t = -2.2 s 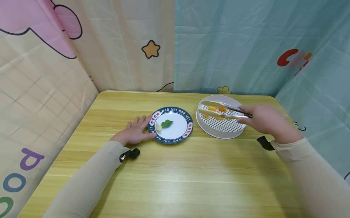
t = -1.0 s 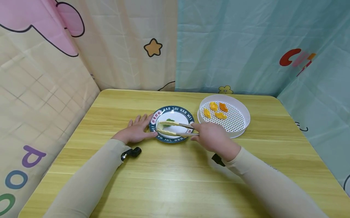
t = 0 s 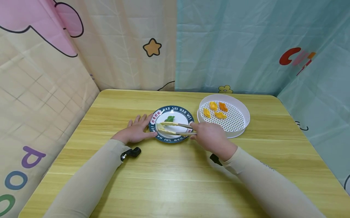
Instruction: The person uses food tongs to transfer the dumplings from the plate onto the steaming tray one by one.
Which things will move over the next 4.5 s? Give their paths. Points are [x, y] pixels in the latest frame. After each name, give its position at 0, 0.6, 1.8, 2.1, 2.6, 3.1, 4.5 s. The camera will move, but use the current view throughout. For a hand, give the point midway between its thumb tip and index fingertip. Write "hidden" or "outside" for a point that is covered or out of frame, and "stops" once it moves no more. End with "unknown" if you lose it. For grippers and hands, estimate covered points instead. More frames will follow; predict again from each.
metal tongs with yellow tips: [178, 129] [179, 130] [224, 109] [249, 112] [249, 113] [247, 114] [207, 112]
white dumpling: [161, 128] [162, 127] [205, 99] [233, 104] [233, 108] [232, 110] hidden
right hand: [189, 134] [189, 134] [235, 119] [263, 126] [264, 127] [261, 126] [220, 116]

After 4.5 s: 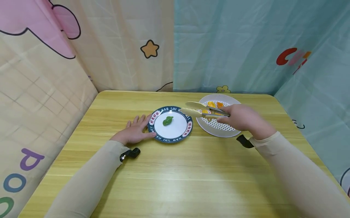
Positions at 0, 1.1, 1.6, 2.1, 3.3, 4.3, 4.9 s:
metal tongs with yellow tips: [205, 111] [188, 117] [188, 120] [188, 124] [225, 111] [236, 122] [236, 122]
green dumpling: [167, 121] [167, 121] [167, 121] [168, 123] [203, 104] [214, 120] [214, 120]
right hand: [218, 115] [200, 121] [200, 124] [199, 127] [237, 117] [249, 125] [249, 125]

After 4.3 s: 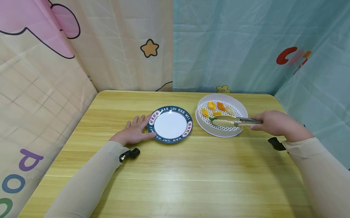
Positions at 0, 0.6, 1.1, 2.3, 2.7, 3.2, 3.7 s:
metal tongs with yellow tips: [236, 122] [236, 122] [239, 117] [188, 120] [185, 122] [181, 125] [180, 124]
right hand: [250, 125] [250, 124] [252, 120] [201, 127] [197, 131] [195, 132] [195, 140]

